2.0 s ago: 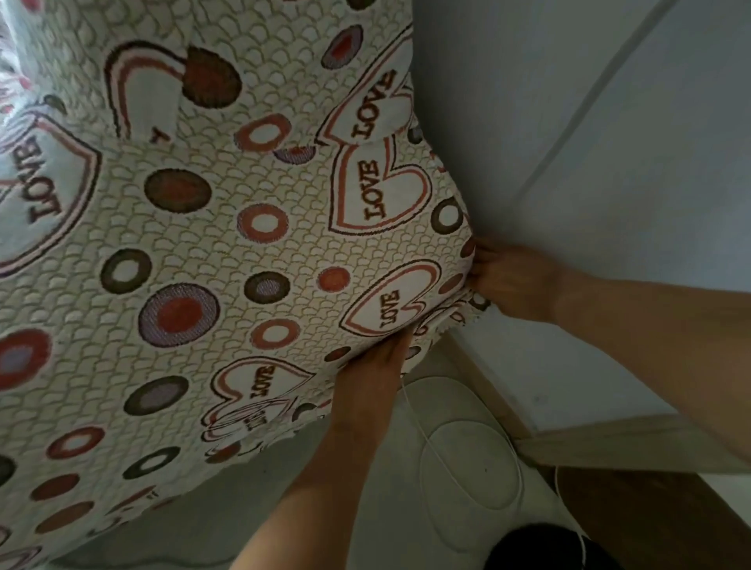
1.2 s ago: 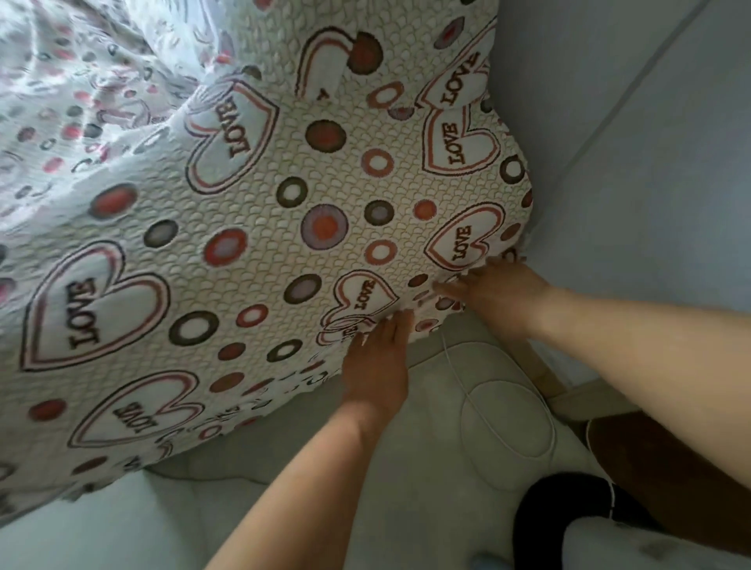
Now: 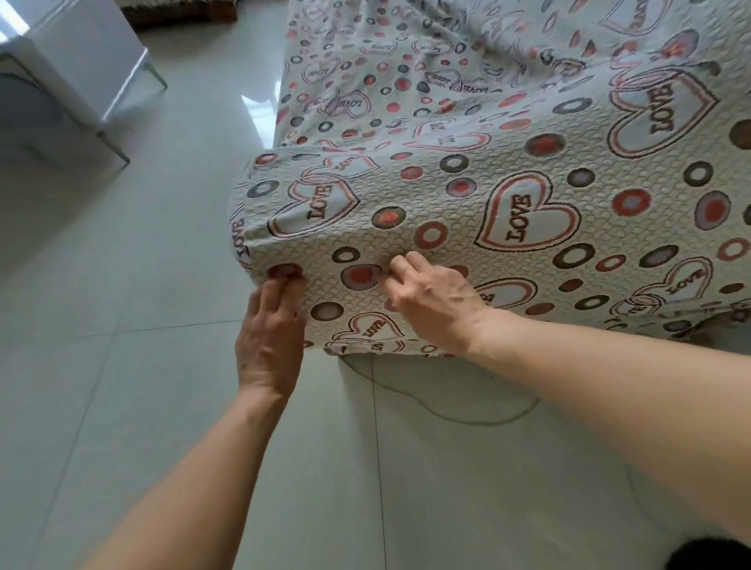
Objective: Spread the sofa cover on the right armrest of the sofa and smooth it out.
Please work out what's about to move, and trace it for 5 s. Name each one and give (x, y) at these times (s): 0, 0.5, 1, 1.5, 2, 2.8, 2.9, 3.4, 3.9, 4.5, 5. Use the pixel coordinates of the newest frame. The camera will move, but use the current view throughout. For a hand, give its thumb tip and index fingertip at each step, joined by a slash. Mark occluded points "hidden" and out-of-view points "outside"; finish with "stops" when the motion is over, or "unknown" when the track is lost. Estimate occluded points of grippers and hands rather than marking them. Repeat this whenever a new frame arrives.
heart-patterned sofa cover: (505, 165) (439, 190) (404, 231) (378, 263) (373, 279) (378, 288) (377, 278) (357, 149) (396, 56) (424, 69) (456, 89)
left hand: (299, 323)/(304, 284) (303, 321)/(306, 325) (298, 331)/(275, 314) (291, 353)/(298, 337) (313, 362)/(322, 339) (290, 377)/(313, 353) (289, 378)/(309, 349) (241, 269)/(231, 228) (302, 201)/(311, 178) (362, 170)/(368, 158) (426, 162)/(417, 158)
right hand: (408, 290)/(401, 286) (399, 328)/(385, 324) (357, 386)/(331, 359) (318, 352)/(338, 339) (313, 380)/(313, 370) (313, 381)/(325, 377) (309, 383)/(319, 380) (249, 329)/(259, 322) (322, 187)/(352, 168) (390, 162)/(426, 152) (439, 153)/(462, 141)

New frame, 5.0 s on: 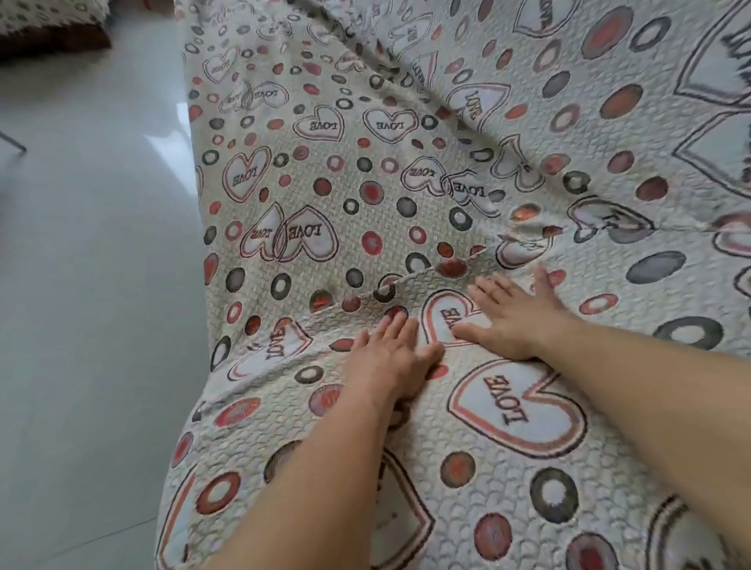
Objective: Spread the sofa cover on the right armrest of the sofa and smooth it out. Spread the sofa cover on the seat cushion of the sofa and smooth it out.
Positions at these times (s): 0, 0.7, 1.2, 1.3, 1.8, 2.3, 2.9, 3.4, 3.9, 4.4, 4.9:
heart-patterned sofa cover: (458, 223) (451, 224) (452, 201) (453, 201) (448, 204) (367, 199) (287, 191) (268, 186) (300, 180) (246, 145) (260, 133)
left hand: (440, 344)/(415, 314) (421, 337)/(406, 327) (367, 344)/(340, 355) (368, 340)/(339, 367) (356, 351)/(344, 349) (278, 369)/(281, 350) (190, 364)/(209, 331) (170, 324)/(182, 318) (239, 281)/(231, 290) (195, 254)/(197, 251) (186, 206)/(191, 212)
right hand: (454, 324)/(470, 282) (478, 313)/(484, 308) (495, 315)/(504, 300) (497, 314)/(506, 300) (499, 310)/(502, 304) (308, 358)/(295, 348) (181, 351)/(190, 330) (201, 285)/(202, 267) (229, 271)/(230, 254) (207, 231)/(203, 234) (220, 214)/(231, 232)

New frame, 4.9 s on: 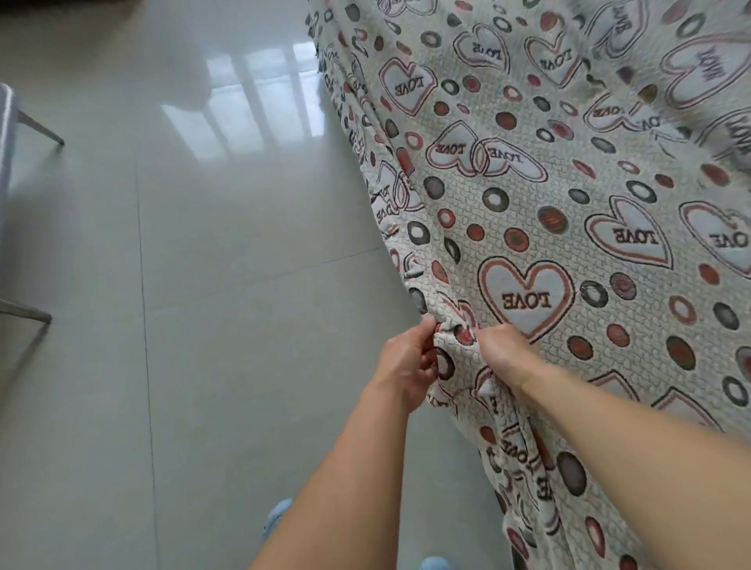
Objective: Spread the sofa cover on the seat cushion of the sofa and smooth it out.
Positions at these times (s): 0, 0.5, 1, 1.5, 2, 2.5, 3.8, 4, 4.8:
heart-patterned sofa cover: (563, 223) (498, 175) (520, 151) (633, 120) outside outside outside outside outside
left hand: (438, 318)/(446, 328) (369, 335)/(367, 343) (335, 280)/(328, 284) (454, 256)/(457, 248) outside outside outside outside (737, 229)/(750, 233)
right hand: (476, 325)/(476, 341) (359, 364)/(365, 324) (387, 340)/(375, 331) (495, 287)/(496, 257) outside outside outside outside outside

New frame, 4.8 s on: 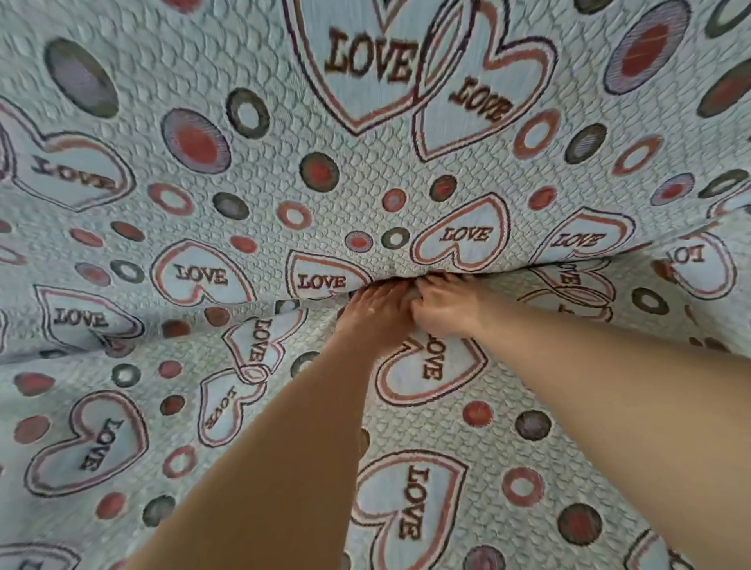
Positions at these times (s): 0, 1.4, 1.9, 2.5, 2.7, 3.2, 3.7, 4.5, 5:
heart-patterned sofa cover: (375, 270) (262, 293) (202, 307) (114, 322) (117, 314) (50, 339) (32, 337) (8, 351) (73, 323)
left hand: (409, 306)/(411, 279) (293, 330)/(295, 321) (250, 336)/(254, 303) (149, 353)/(164, 319) (161, 340)/(176, 309) (66, 388)/(42, 331) (74, 392)/(52, 355) (57, 410)/(46, 366) (64, 343)/(80, 308)
right hand: (413, 297)/(420, 276) (295, 319)/(300, 288) (271, 325)/(285, 289) (155, 364)/(173, 323) (171, 347)/(187, 310) (131, 367)/(139, 313) (98, 378)/(77, 339) (66, 347)/(45, 355) (87, 348)/(111, 321)

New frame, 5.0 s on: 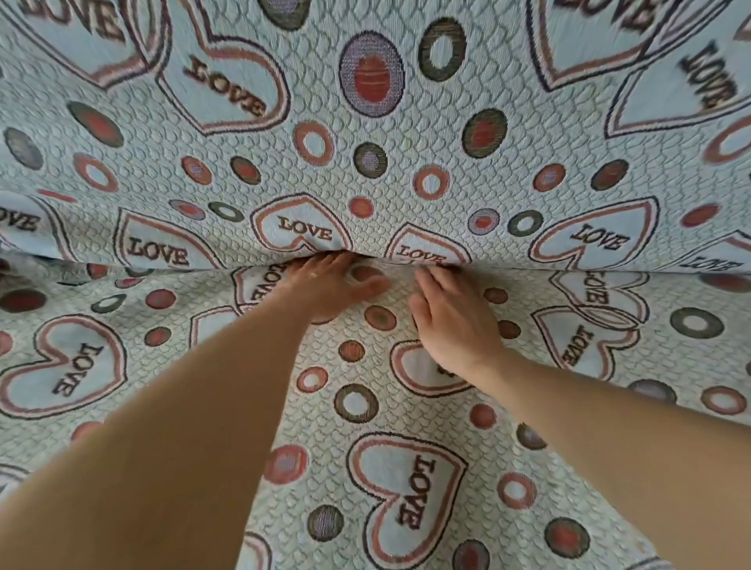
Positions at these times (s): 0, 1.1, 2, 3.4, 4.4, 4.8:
heart-patterned sofa cover: (387, 261) (278, 290) (233, 260) (125, 250) (29, 338) (41, 367)
left hand: (391, 281)/(355, 246) (269, 325)/(218, 281) (205, 265)/(202, 244) (66, 279)/(88, 255) outside outside
right hand: (415, 291)/(417, 266) (292, 326)/(296, 265) (230, 299)/(254, 247) (83, 283)/(102, 257) outside outside

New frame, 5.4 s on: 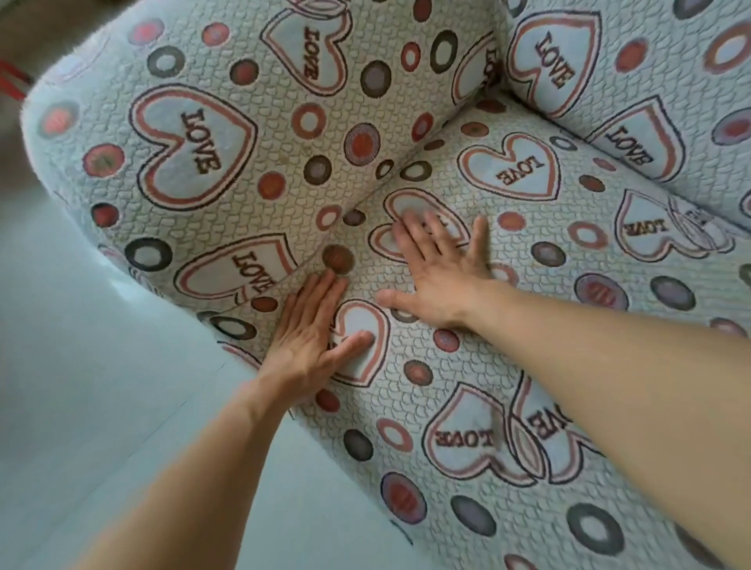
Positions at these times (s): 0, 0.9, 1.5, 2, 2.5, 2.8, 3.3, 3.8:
heart-patterned sofa cover: (493, 235) outside outside outside outside outside outside outside
left hand: (366, 333)/(343, 275) outside/(678, 535) outside outside unknown
right hand: (376, 289)/(398, 220) outside/(703, 479) outside outside unknown

